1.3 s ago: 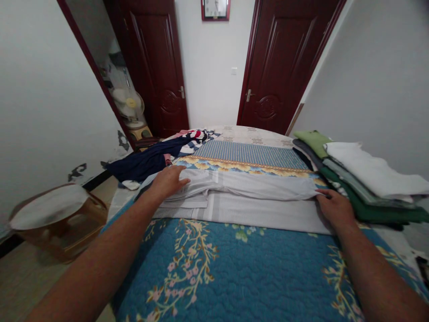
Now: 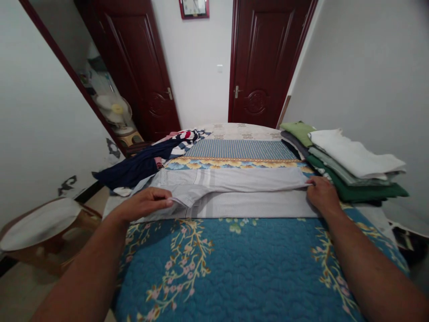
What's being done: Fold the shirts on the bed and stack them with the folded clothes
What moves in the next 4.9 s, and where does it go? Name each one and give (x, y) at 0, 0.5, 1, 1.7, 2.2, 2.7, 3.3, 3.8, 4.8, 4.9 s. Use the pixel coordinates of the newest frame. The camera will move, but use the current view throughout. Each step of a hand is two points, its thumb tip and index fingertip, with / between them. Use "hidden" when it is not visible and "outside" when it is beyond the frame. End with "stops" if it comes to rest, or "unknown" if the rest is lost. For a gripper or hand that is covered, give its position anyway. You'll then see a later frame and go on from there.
light grey striped shirt: (225, 191) (220, 191) (216, 191) stops
left hand: (176, 205)/(171, 212) (191, 173)/(192, 169) (194, 178)/(185, 171) (191, 176)/(182, 170) (193, 177)/(188, 168) (194, 177)/(188, 170) (218, 175)/(217, 163) (254, 184)/(252, 174) (235, 188)/(231, 175) (222, 185)/(219, 174)
right hand: (311, 187)/(305, 184) (296, 183)/(293, 178) (301, 177)/(300, 173) (302, 167)/(303, 166) (260, 167)/(256, 164) (256, 175)/(259, 168) (289, 173)/(294, 164) (266, 179)/(263, 172) (283, 173)/(288, 169) (283, 173)/(288, 169)

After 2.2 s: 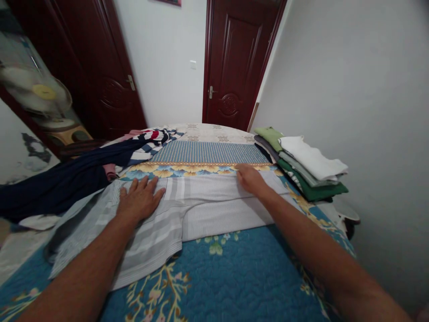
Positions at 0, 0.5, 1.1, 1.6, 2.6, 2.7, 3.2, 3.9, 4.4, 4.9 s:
left hand: (162, 188)/(155, 178) (163, 189)/(156, 179) (194, 185)/(192, 171) (233, 191)/(230, 180) (213, 199)/(208, 183) (199, 196)/(194, 183) (148, 192)/(130, 183) (149, 190)/(131, 182) (149, 189)/(131, 182) (146, 189)/(130, 182)
right hand: (238, 173)/(234, 170) (234, 182)/(236, 173) (264, 177)/(267, 168) (244, 186)/(241, 177) (258, 177)/(262, 173) (258, 178)/(262, 173) (259, 179)/(263, 174) (166, 193)/(174, 178) (181, 189)/(190, 175) (243, 179)/(248, 170)

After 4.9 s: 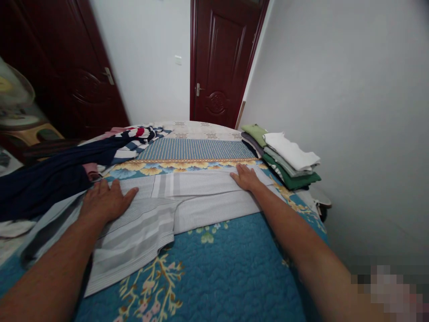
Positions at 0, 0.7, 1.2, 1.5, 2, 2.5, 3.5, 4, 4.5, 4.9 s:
left hand: (133, 188)/(114, 182) (136, 189)/(115, 182) (136, 188)/(115, 182) (136, 188)/(118, 182) (179, 213)/(173, 210) (164, 214)/(166, 212) (165, 215)/(182, 207) (167, 215)/(181, 208) (166, 215)/(180, 208) (163, 211)/(170, 206)
right hand: (231, 173)/(236, 166) (240, 171)/(243, 161) (215, 190)/(218, 177) (254, 179)/(258, 173) (246, 192)/(243, 186) (247, 188)/(243, 186) (215, 209)/(208, 195) (204, 215)/(204, 196) (252, 186)/(262, 180) (254, 185)/(257, 179)

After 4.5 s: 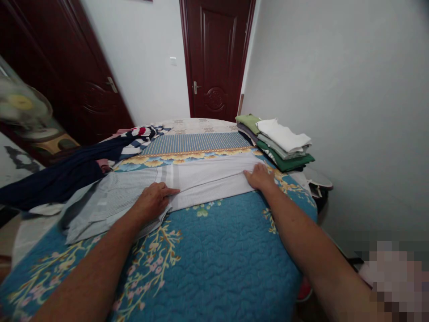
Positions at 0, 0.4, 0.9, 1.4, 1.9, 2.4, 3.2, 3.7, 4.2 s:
left hand: (167, 197)/(180, 192) (164, 193)/(171, 190) (143, 189)/(129, 185) (163, 196)/(162, 182) (175, 208)/(163, 201) (152, 201)/(160, 197) (147, 237)/(152, 214) (117, 240)/(132, 232) (111, 243)/(124, 238)
right hand: (246, 170)/(256, 165) (248, 170)/(251, 164) (254, 170)/(260, 169) (220, 183)/(218, 173) (241, 172)/(245, 167) (241, 173)/(243, 166) (174, 211)/(171, 210) (176, 211)/(170, 209) (173, 207)/(170, 207)

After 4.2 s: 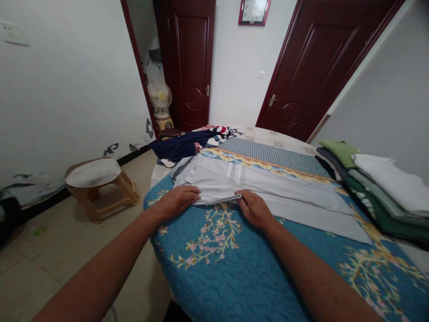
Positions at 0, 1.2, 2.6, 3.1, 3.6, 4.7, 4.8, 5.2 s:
left hand: (195, 200)/(200, 201) (207, 162)/(209, 160) (201, 165)/(203, 160) (200, 166)/(203, 161) (200, 170)/(205, 164) (233, 176)/(223, 166) (231, 174)/(221, 165) (227, 172)/(217, 164)
right hand: (239, 198)/(234, 197) (240, 178)/(241, 185) (241, 174)/(240, 167) (243, 176)/(241, 174) (244, 178)/(241, 178) (239, 180)/(246, 173) (243, 181)/(250, 174) (268, 184)/(277, 178)

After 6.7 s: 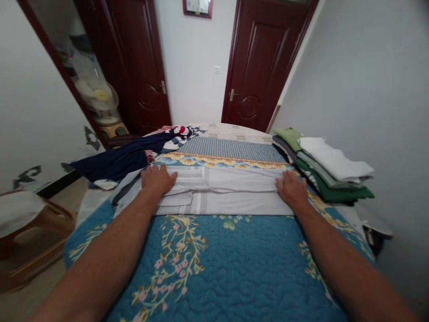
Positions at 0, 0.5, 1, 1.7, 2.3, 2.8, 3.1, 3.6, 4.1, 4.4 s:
left hand: (177, 171)/(163, 163) (178, 171)/(164, 164) (176, 171)/(163, 165) (177, 170)/(163, 164) (192, 182)/(189, 171) (195, 185)/(192, 174) (198, 189)/(203, 179) stops
right hand: (279, 179)/(282, 174) (253, 180)/(254, 172) (282, 174)/(288, 171) (282, 187)/(289, 180) (298, 186)/(303, 189) (299, 188)/(303, 189) (300, 188)/(303, 190) (300, 184)/(298, 189) (296, 183)/(293, 183) (263, 175)/(261, 174)

